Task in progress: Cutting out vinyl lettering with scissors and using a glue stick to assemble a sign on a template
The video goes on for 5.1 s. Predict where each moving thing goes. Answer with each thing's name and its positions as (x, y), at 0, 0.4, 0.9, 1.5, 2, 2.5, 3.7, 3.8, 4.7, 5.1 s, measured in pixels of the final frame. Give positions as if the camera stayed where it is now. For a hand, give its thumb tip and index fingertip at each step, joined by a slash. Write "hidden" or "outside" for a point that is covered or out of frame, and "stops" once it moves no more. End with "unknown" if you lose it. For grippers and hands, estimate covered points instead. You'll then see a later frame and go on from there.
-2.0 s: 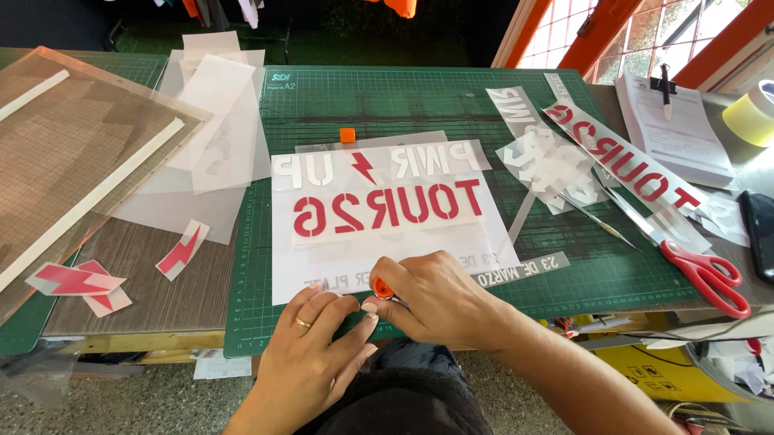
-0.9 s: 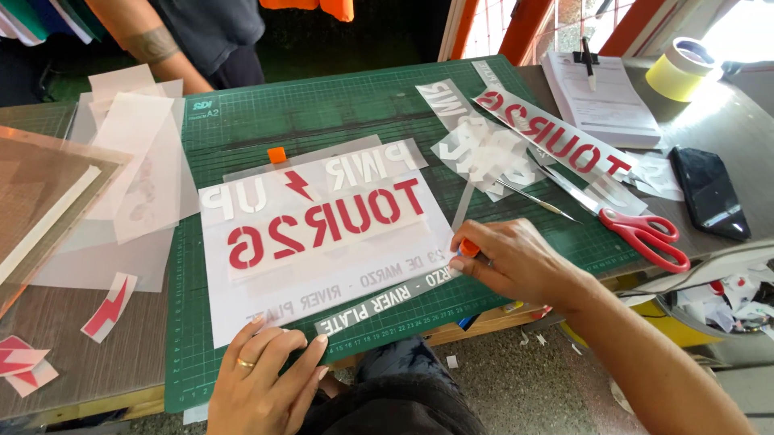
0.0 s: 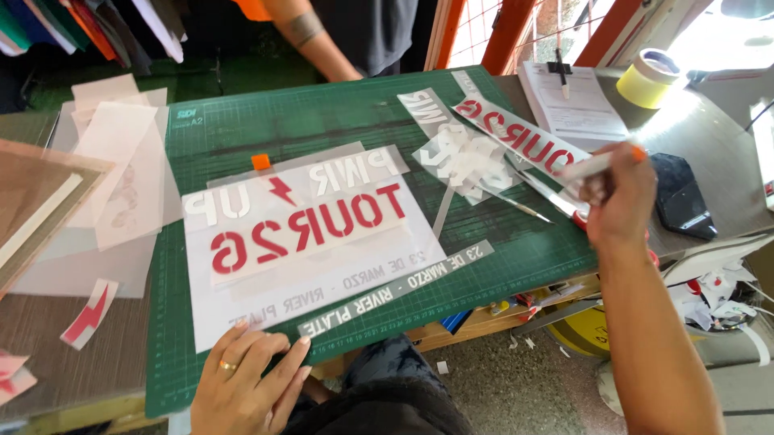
glue stick: (601, 163) (326, 307) (308, 326) (404, 281) (469, 251) (524, 218) (544, 211) (540, 206) stops
narrow vinyl strip lettered 23 DE MARZO - RIVER PLATE: (397, 289) (447, 271) (452, 271) (384, 301) (398, 293) (398, 292) (390, 305) (389, 306) (365, 317) (361, 345)
thin clear film offcut: (443, 211) (443, 211) (443, 211) (443, 211) (443, 211) (443, 211) (443, 211) (443, 211) (483, 209) (453, 208)
left hand: (304, 368)/(304, 343) (302, 370)/(301, 349) (305, 371)/(303, 350) (307, 372)/(306, 351) (306, 368)/(306, 348) (304, 370)/(304, 347) (295, 373)/(296, 375) (292, 375)/(293, 375) (260, 389)/(262, 389) (242, 395)/(244, 393)
right hand: (620, 148)/(598, 161) (316, 321)/(303, 290) (302, 335)/(299, 317) (400, 290)/(402, 277) (466, 254)/(467, 245) (522, 218)/(522, 208) (536, 221)/(591, 166) (532, 217)/(582, 162) (478, 269)/(466, 246) (472, 310)/(466, 307)

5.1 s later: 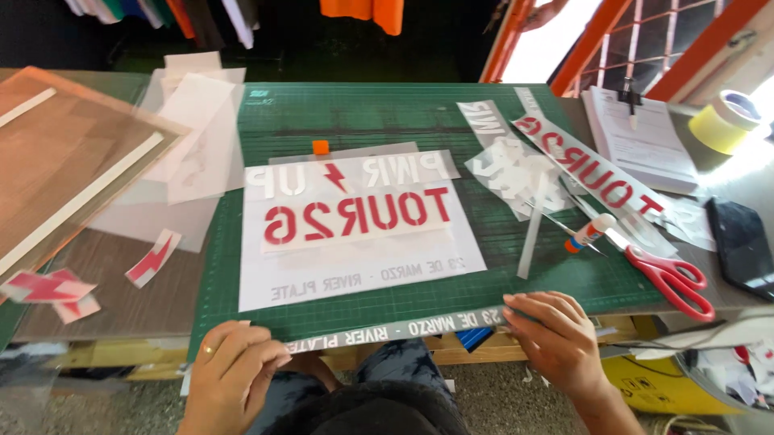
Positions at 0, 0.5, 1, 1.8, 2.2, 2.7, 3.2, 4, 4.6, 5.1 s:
narrow vinyl strip lettered 23 DE MARZO - RIVER PLATE: (397, 331) (372, 283) (374, 279) stops
left hand: (281, 354)/(282, 353) (256, 298)/(254, 297) (264, 294)/(252, 274) (271, 292)/(260, 266) (272, 293)/(262, 271) (270, 292)/(259, 273) (270, 293)/(259, 274) (274, 294)/(261, 277) (418, 357)/(414, 283) (424, 358)/(424, 284)
right hand: (511, 320)/(505, 316) (491, 265)/(492, 245) (483, 259)/(480, 233) (482, 260)/(478, 231) (479, 259)/(476, 233) (476, 256)/(475, 234) (476, 257)/(474, 234) (474, 259)/(471, 238) (480, 251)/(453, 240) (470, 261)/(451, 248)

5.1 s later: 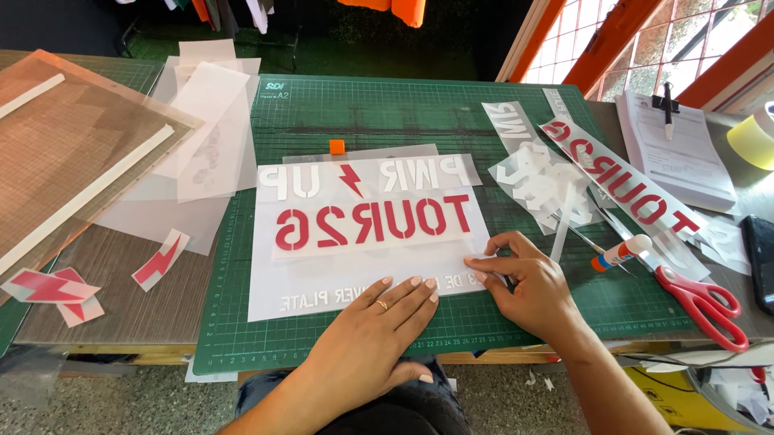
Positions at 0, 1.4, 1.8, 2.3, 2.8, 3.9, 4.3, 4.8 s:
left hand: (433, 379)/(436, 301) (340, 383)/(319, 299) (335, 380)/(315, 299) (330, 374)/(317, 299) (327, 374)/(316, 300) (310, 381)/(293, 293) (333, 361)/(327, 296) (330, 360)/(327, 296)
right hand: (485, 275)/(465, 260) (479, 275)/(466, 263) (478, 277)/(465, 263) (477, 276)/(464, 264) (478, 275)/(464, 263) (501, 263)/(487, 244) (311, 404)/(323, 296) (417, 342)/(431, 274)

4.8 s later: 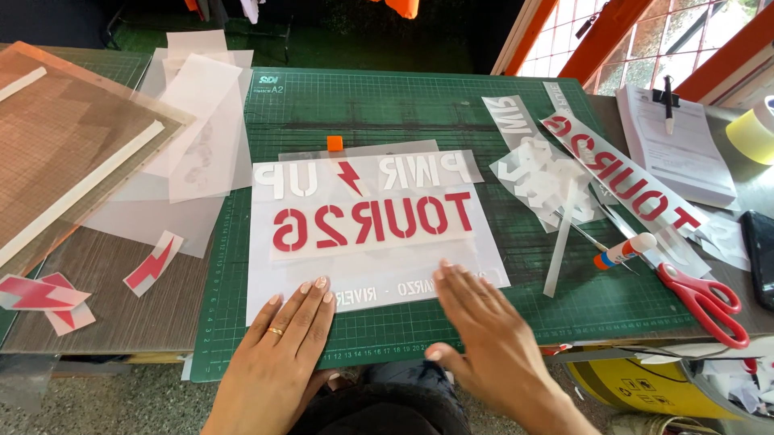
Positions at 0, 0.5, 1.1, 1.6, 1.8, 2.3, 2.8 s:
orange glue stick cap: (335, 144) (335, 144) (347, 91) outside (709, 257) (667, 234) (664, 234)
left hand: (336, 362)/(332, 298) (308, 342)/(334, 297) (307, 344)/(334, 297) (316, 343)/(340, 295) (317, 345)/(340, 296) (319, 337)/(338, 293) (325, 343)/(339, 294)
right hand: (424, 342)/(437, 273) (439, 244)/(445, 188) (345, 82)/(349, 101) outside (693, 261)/(715, 249) (681, 250)/(658, 218) (677, 244)/(654, 216)

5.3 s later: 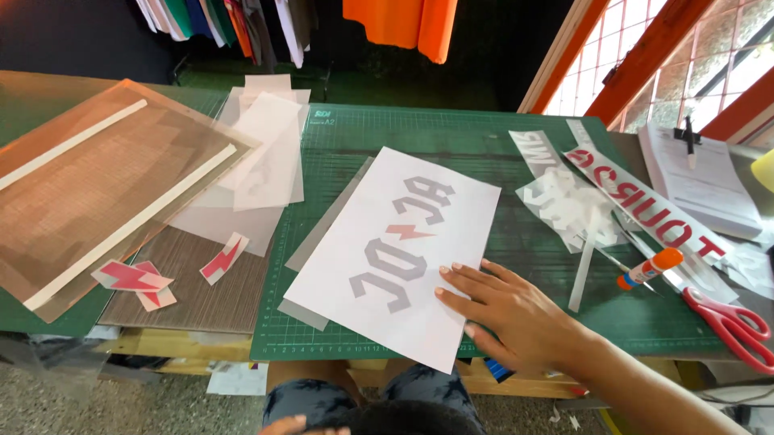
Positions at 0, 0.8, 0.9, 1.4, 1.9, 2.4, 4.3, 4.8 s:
narrow vinyl strip lettered 23 DE MARZO - RIVER PLATE: hidden (456, 346) (456, 345) (474, 287) (472, 283) (465, 318) outside hidden
white printed paper template: (399, 251) (411, 243) (412, 238) (470, 92) (587, 15) (681, 308) hidden (462, 218)
vinyl strip with white PWR UP lettering and red bolt: hidden (321, 310) (326, 304) (365, 239) (366, 236) (363, 261) outside outside
vinyl strip with red TOUR26 lettering: hidden (375, 320) (379, 302) (411, 249) (410, 247) (400, 271) outside hidden
translucent backing sheet: (324, 230) (339, 229) (340, 228) (392, 254) (392, 252) (388, 276) outside outside
right hand: (465, 329)/(436, 294) (445, 290)/(447, 303) (449, 281)/(451, 292) (599, 34)/(591, 38) outside/(755, 3) (741, 112)/(724, 127) unknown

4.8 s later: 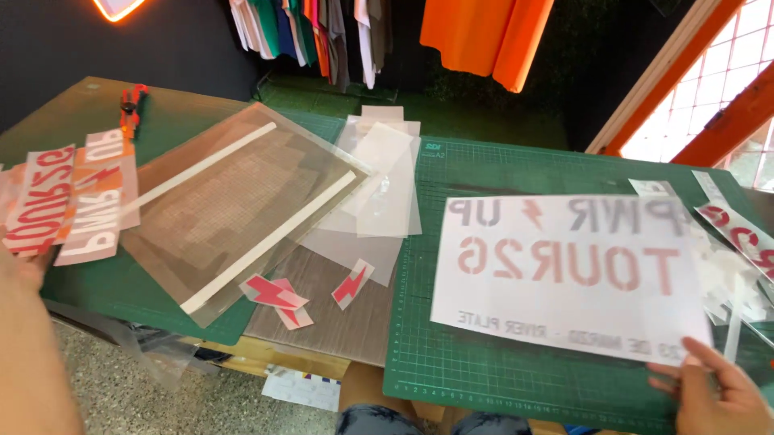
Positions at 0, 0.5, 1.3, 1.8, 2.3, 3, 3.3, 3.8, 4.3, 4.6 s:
white printed paper template: (568, 275) (547, 302) (539, 315) (539, 315) (539, 315) (539, 329) (543, 337) stops
vinyl strip with white PWR UP lettering and red bolt: (126, 215) (178, 217) (178, 217) (178, 217) (178, 217) (178, 217) hidden hidden hidden hidden
translucent backing sheet: (96, 211) (155, 207) (155, 207) (155, 207) (155, 207) (155, 207) hidden hidden hidden hidden
translucent sheet: (357, 245) (357, 245) (387, 208) (358, 207) (370, 188) (529, 318) (505, 320) (493, 326) (492, 323) (503, 343)
right hand: (691, 356)/(686, 340) (681, 380)/(681, 362) (587, 411)/(580, 377) (586, 411)/(579, 375) (589, 412)/(581, 376) (596, 433)/(589, 393) outside/(595, 403) stops

